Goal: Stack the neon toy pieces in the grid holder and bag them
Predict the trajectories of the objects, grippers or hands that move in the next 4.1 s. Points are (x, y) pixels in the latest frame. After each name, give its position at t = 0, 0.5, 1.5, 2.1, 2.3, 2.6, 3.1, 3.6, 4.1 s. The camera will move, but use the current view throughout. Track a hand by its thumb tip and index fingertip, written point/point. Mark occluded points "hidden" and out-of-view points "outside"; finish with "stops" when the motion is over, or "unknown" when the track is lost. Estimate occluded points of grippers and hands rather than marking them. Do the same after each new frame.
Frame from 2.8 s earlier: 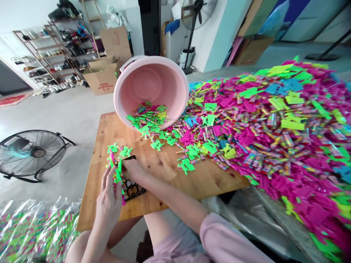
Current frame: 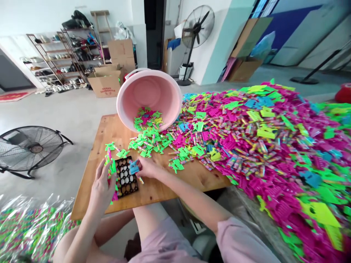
green toy piece: (123, 153) (121, 151) (118, 147) (114, 156) (114, 156) hidden hidden hidden hidden
blue toy piece: (134, 168) (123, 153) (115, 159) stops
green toy piece: (176, 165) (176, 165) (176, 165) (176, 165) (176, 165) (176, 165) (164, 171) (130, 184) (121, 189)
left hand: (115, 172)/(112, 161) (113, 174)/(110, 164) (115, 162)/(112, 153) (115, 163)/(112, 151) (117, 161)/(112, 150) (119, 160)/(110, 151) (111, 179)/(108, 165) (117, 185)/(112, 170) (117, 184)/(112, 169)
right hand: (137, 175)/(137, 166) (118, 166)/(121, 163) (121, 144)/(119, 147) (114, 164)/(115, 161) (118, 163)/(116, 157) (160, 178)/(163, 166) (174, 167)/(169, 167) (126, 193)/(125, 186) (125, 196)/(124, 188)

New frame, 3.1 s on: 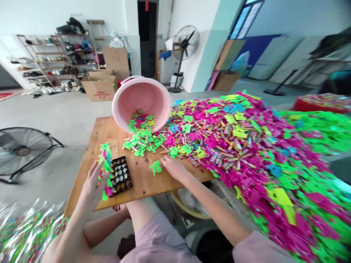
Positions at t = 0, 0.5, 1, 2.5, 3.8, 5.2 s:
green toy piece: (156, 168) (124, 181) (115, 185) hidden hidden hidden
green toy piece: hidden hidden hidden (156, 156) (128, 164) hidden
left hand: (106, 173)/(103, 162) (112, 179)/(108, 166) (111, 178)/(107, 165) (116, 180)/(112, 167) (119, 173)/(116, 164) (117, 171)/(113, 157)
right hand: (164, 164)/(160, 164) (119, 189)/(119, 183) (118, 192)/(117, 185) (121, 173)/(123, 173) (123, 172)/(124, 172) (165, 149)/(162, 147)

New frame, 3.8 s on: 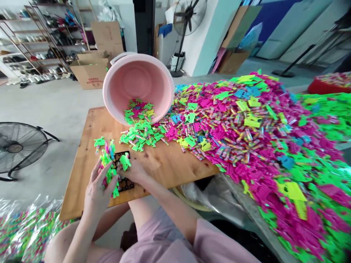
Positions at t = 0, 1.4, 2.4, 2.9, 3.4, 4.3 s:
magenta toy piece: hidden hidden hidden hidden (135, 112) (115, 154)
left hand: (115, 175)/(112, 163) (113, 172)/(108, 156) (113, 173)/(112, 162) (106, 168)/(106, 161) (106, 167)/(99, 154) (110, 164)/(102, 149)
right hand: (121, 170)/(121, 170) (167, 142)/(163, 140) unknown

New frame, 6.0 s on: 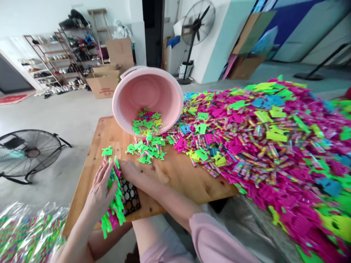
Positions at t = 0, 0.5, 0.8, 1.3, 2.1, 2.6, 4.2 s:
magenta toy piece: hidden hidden hidden hidden (146, 138) (141, 192) (126, 208)
left hand: (115, 180)/(113, 163) (113, 176)/(106, 160) (114, 187)/(113, 172) (115, 189)/(113, 173) (116, 188)/(115, 172) (118, 190)/(115, 172) (124, 194)/(125, 176)
right hand: (120, 171)/(118, 165) (153, 166)/(152, 162) (151, 165)/(150, 162) (146, 154)/(147, 148) (155, 142)/(153, 139) (132, 199)/(134, 193) unknown

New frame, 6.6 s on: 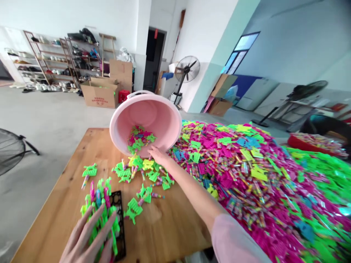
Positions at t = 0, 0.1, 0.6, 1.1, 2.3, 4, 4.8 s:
yellow toy piece: (148, 165) (148, 165) (129, 189) (119, 191) (114, 221) hidden hidden
magenta toy piece: hidden hidden hidden hidden hidden (135, 172) (116, 181)
left hand: (109, 237)/(116, 211) (109, 237)/(113, 208) (105, 240)/(113, 214) (106, 240)/(114, 214) (100, 253)/(113, 215) (96, 245)/(106, 210) (103, 236)/(107, 203)
right hand: (156, 154)/(150, 154) (154, 155)/(149, 157) (116, 208)/(118, 206) (112, 209)/(115, 202) (108, 208)/(113, 203) (134, 173)/(127, 162) unknown

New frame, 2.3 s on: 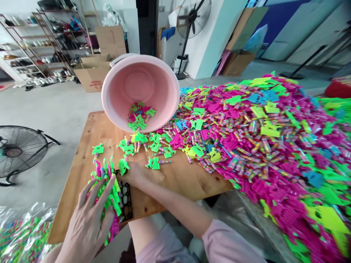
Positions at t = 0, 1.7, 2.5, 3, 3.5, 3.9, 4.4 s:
magenta toy piece: hidden (134, 146) (119, 157) (111, 163) hidden hidden hidden
green toy piece: hidden (155, 169) (155, 169) (155, 169) (146, 179) (138, 190) (124, 199)
left hand: (109, 205)/(114, 179) (107, 201)/(108, 177) (110, 195)/(109, 172) (110, 193)/(108, 170) (102, 185)/(99, 164) (111, 200)/(106, 178) (112, 199)/(108, 177)
right hand: (117, 178)/(120, 173) (133, 147)/(125, 139) unknown

